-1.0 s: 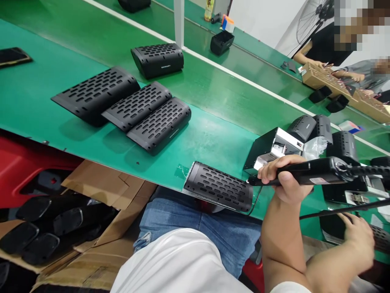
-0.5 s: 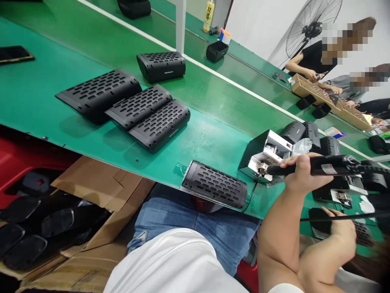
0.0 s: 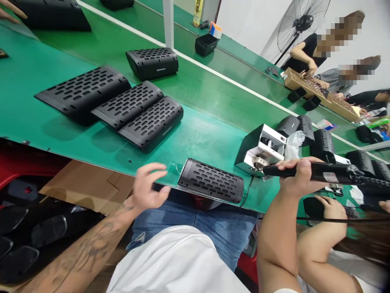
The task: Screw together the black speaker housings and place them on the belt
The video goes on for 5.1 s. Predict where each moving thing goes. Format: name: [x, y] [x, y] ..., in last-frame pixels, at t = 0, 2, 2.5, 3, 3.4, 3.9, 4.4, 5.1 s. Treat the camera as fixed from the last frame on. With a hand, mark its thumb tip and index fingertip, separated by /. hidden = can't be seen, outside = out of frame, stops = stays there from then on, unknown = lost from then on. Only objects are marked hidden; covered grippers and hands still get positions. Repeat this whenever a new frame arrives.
black electric screwdriver: [317, 172] hidden hidden hidden [250, 161] [253, 159] [258, 157] [266, 162]
left hand: [188, 178]/[186, 155] [205, 183]/[213, 190] [190, 182]/[190, 159] [193, 192]/[194, 162] stops

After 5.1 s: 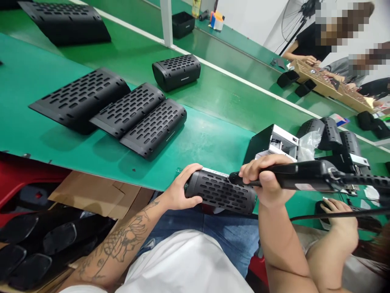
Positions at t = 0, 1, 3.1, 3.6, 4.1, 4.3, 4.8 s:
black electric screwdriver: [289, 176] [305, 195] hidden hidden [298, 208] [341, 200] [324, 169]
black perforated speaker housing: [221, 192] [225, 193] [212, 145] [222, 118] [231, 93] stops
black perforated speaker housing: [155, 129] [155, 129] [155, 129] [155, 129] [155, 129] [161, 124] [215, 181]
left hand: [202, 199]/[202, 168] [206, 206]/[204, 167] [199, 159]/[179, 139] unknown
right hand: [258, 172]/[259, 170] [326, 197]/[309, 184] unknown

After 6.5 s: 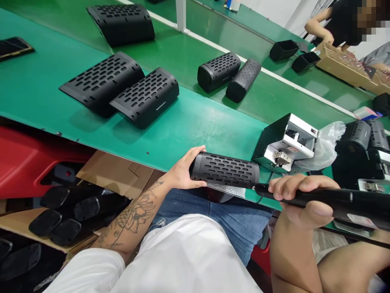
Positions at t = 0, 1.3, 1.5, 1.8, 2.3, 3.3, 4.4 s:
black electric screwdriver: [329, 203] [348, 169] [335, 182] [307, 212] [293, 206] [351, 166] [232, 195]
black perforated speaker housing: [225, 170] [227, 170] [226, 171] [224, 172] [223, 172] [226, 172] [208, 175]
left hand: [206, 185]/[204, 147] [208, 188]/[206, 152] [209, 188]/[207, 152] [209, 189]/[207, 153] [209, 189]/[207, 150] [209, 186]/[205, 148] [214, 190]/[210, 147]
right hand: [315, 207]/[300, 193] [345, 163]/[340, 165] unknown

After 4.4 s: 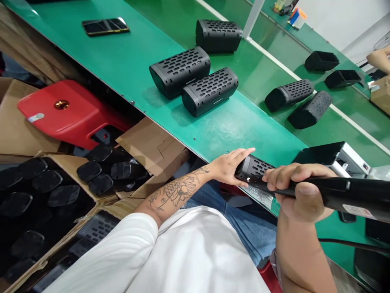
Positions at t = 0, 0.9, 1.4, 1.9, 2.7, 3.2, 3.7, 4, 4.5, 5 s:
black electric screwdriver: [332, 193] outside outside outside outside outside outside outside outside outside
black perforated speaker housing: [261, 173] [248, 181] [259, 175] [265, 176] [266, 176] [266, 176] [267, 178] [266, 177] stops
left hand: [249, 189]/[253, 149] [229, 220]/[246, 216] [255, 185]/[282, 175] [242, 182]/[261, 157] [243, 179]/[259, 157] [243, 180]/[259, 158] [243, 181]/[261, 160] [242, 184]/[255, 151] [241, 183]/[251, 150] [241, 183]/[250, 149]
right hand: [299, 182]/[294, 183] outside outside outside [361, 226]/[362, 224] [353, 224]/[353, 221] outside outside outside outside

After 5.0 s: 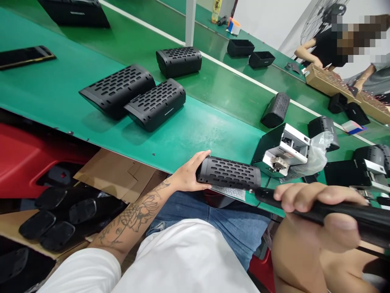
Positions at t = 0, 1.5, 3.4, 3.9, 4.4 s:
black electric screwdriver: [332, 215] [338, 159] hidden hidden [310, 195]
black perforated speaker housing: [229, 173] [228, 174] [225, 169] [237, 133] [250, 92]
right hand: [333, 215]/[319, 204] [328, 150]/[334, 156] unknown

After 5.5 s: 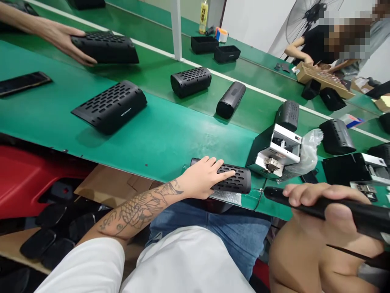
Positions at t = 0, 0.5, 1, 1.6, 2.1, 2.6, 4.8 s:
black electric screwdriver: [332, 210] [310, 205] [299, 201] [321, 163] [323, 162] [302, 214] [276, 207]
left hand: [211, 187]/[232, 172] [212, 188]/[232, 172] [212, 187]/[233, 171] [213, 190]/[233, 172] [215, 192]/[229, 167] [214, 193]/[229, 167] [204, 197]/[202, 161]
right hand: [324, 201]/[319, 198] [281, 199]/[282, 197] [269, 198]/[273, 198] [308, 152]/[316, 154] [311, 154]/[319, 156] [315, 222]/[307, 207] [312, 213]/[301, 197]

